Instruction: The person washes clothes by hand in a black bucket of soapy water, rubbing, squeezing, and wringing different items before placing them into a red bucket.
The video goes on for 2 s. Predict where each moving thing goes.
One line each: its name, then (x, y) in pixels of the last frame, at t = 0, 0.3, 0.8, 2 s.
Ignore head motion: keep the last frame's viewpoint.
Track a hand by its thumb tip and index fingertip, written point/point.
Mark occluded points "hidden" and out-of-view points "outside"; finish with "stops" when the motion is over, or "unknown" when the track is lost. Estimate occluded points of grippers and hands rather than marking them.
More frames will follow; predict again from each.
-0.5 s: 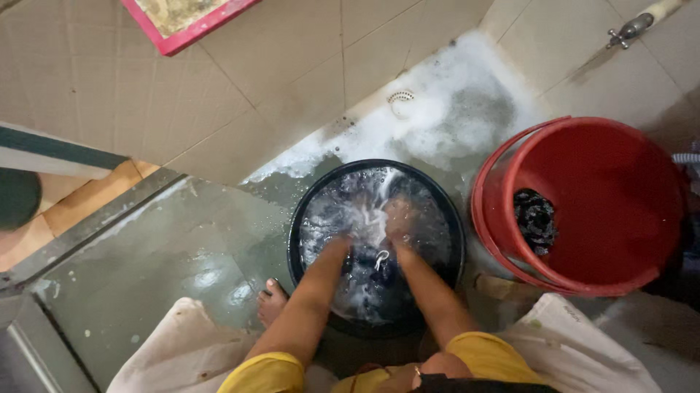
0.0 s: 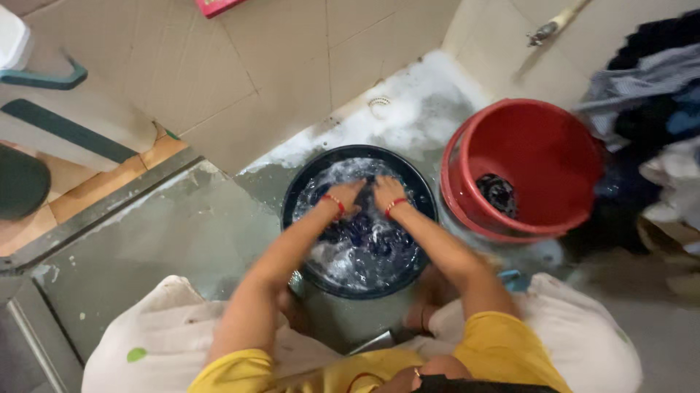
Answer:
dark navy wet garment: (363, 222) (361, 295) stops
left hand: (359, 209)/(365, 179) (384, 194)/(413, 159) (376, 167)/(389, 147) (344, 141)/(345, 122)
right hand: (372, 196)/(372, 187) (373, 180)/(365, 164) (368, 162)/(369, 161) (404, 125)/(391, 113)

